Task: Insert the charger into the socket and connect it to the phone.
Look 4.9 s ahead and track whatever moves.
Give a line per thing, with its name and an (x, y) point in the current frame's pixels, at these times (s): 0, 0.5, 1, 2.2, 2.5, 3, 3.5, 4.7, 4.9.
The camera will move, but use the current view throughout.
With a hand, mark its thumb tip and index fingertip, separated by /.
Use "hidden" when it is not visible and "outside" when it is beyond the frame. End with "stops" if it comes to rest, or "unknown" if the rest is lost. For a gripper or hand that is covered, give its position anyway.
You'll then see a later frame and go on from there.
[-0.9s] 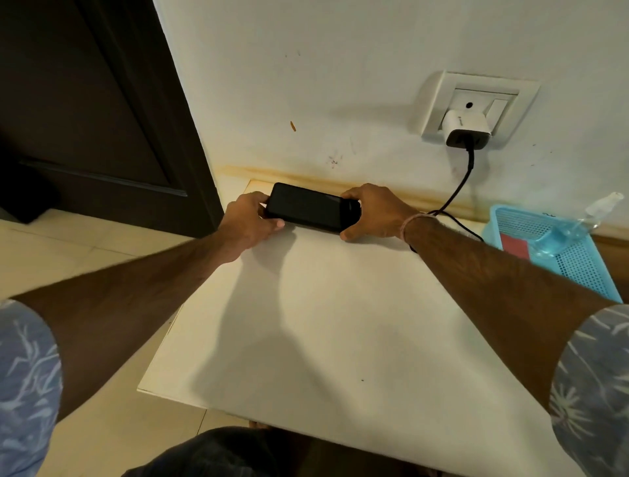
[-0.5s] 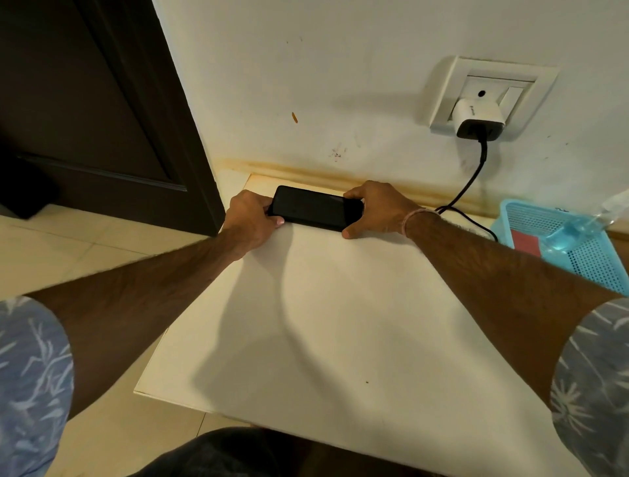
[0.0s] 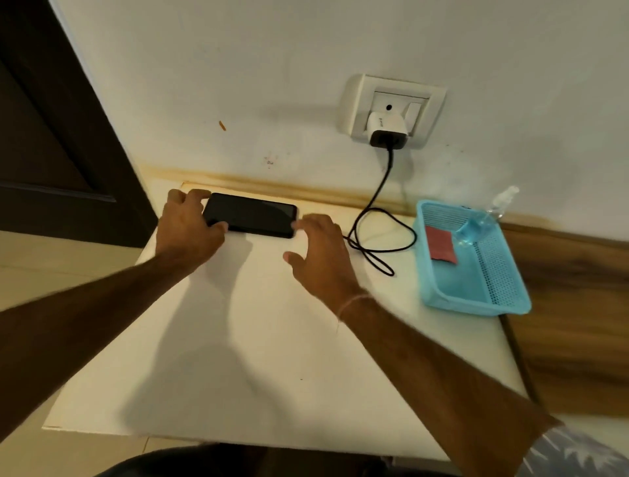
black smartphone: (250, 215) (288, 226) stops
black charging cable: (371, 231) (371, 231) (366, 218) (372, 224) stops
left hand: (226, 225)/(206, 197) (329, 233)/(332, 224) (336, 236)/(335, 226) (339, 340)/(330, 297) (342, 341)/(328, 292) (342, 318)/(326, 270) (368, 176)/(378, 125) (369, 179)/(378, 118) (369, 182)/(381, 121)
right hand: (286, 256)/(294, 226) (385, 235)/(377, 257) (388, 206)/(376, 222) (419, 152)/(414, 123) (410, 161)/(410, 124) (404, 165)/(400, 128) (396, 163)/(407, 123) (401, 166)/(406, 123) (401, 166)/(404, 124)

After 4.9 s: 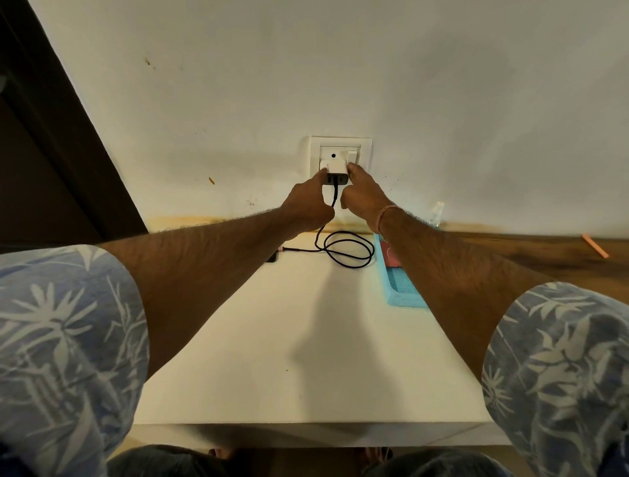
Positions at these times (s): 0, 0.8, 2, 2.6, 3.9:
black smartphone: (272, 258) (272, 258) (272, 258) (272, 258) (239, 248)
left hand: (321, 212)/(326, 168) (321, 221)/(326, 175) (296, 265)/(287, 226) (213, 274)/(187, 252) (220, 258)/(213, 237)
right hand: (345, 198)/(345, 168) (346, 202)/(350, 169) (334, 242)/(334, 230) (288, 256)/(291, 249) (291, 250)/(290, 251)

